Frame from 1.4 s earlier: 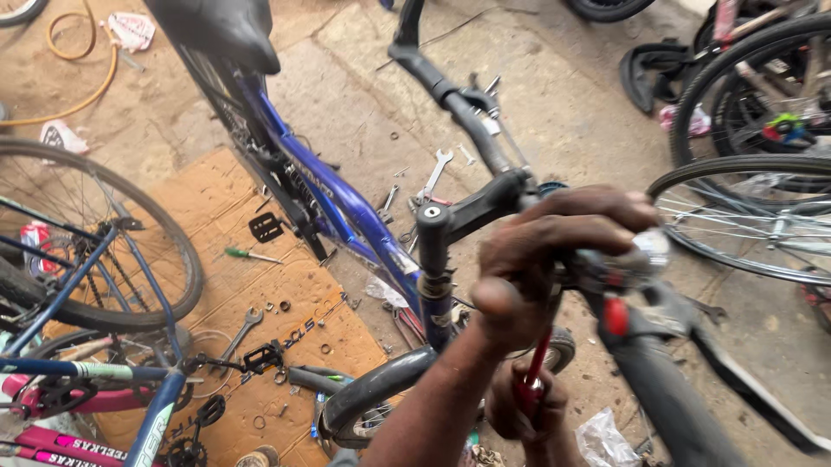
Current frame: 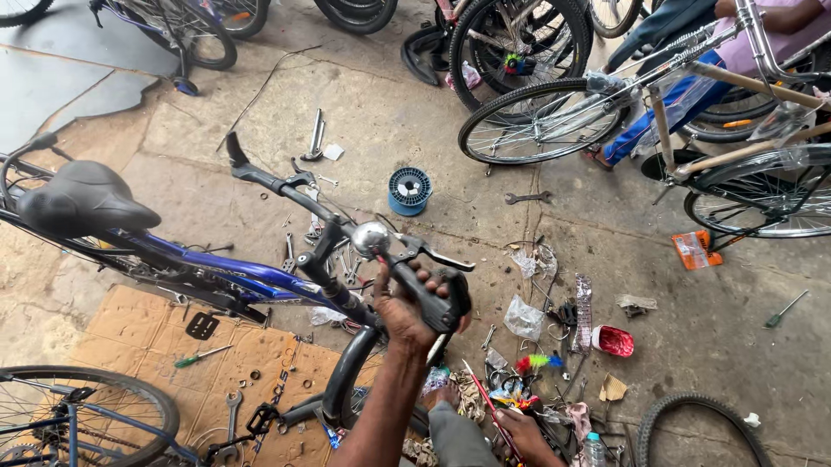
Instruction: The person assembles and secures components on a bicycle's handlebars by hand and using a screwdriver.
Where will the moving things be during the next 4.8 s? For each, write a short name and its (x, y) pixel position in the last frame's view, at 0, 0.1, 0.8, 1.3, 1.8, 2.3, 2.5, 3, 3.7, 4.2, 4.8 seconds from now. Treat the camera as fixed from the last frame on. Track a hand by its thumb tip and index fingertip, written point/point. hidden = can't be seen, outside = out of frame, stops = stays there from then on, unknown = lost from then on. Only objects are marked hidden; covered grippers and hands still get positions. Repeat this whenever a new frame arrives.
blue bicycle with silver bell: (279, 283) (279, 287) (258, 284) (251, 282) (239, 272) (224, 268) (220, 268) (227, 283) (269, 272) (248, 265) (200, 296)
red-handled screwdriver: (488, 402) (489, 403) (496, 394) (475, 421) (465, 428) (455, 440) (428, 443) (273, 403) hidden hidden hidden
left hand: (381, 265)/(417, 261) (372, 270)/(407, 265) (349, 267)/(387, 259) (341, 263)/(376, 257) (339, 256)/(377, 252) (340, 246)/(378, 247) (343, 247)/(380, 249) (343, 259)/(381, 255) (331, 250)/(368, 246) (299, 274)/(342, 280) (333, 402)/(332, 405)
right hand: (494, 409)/(486, 415) (495, 407)/(486, 415) (510, 417)/(505, 412) (486, 450)/(484, 444) (476, 455)/(477, 446) (457, 463)/(465, 445) (432, 456)/(434, 446) (356, 446)/(359, 432) outside outside (547, 303)/(547, 304)

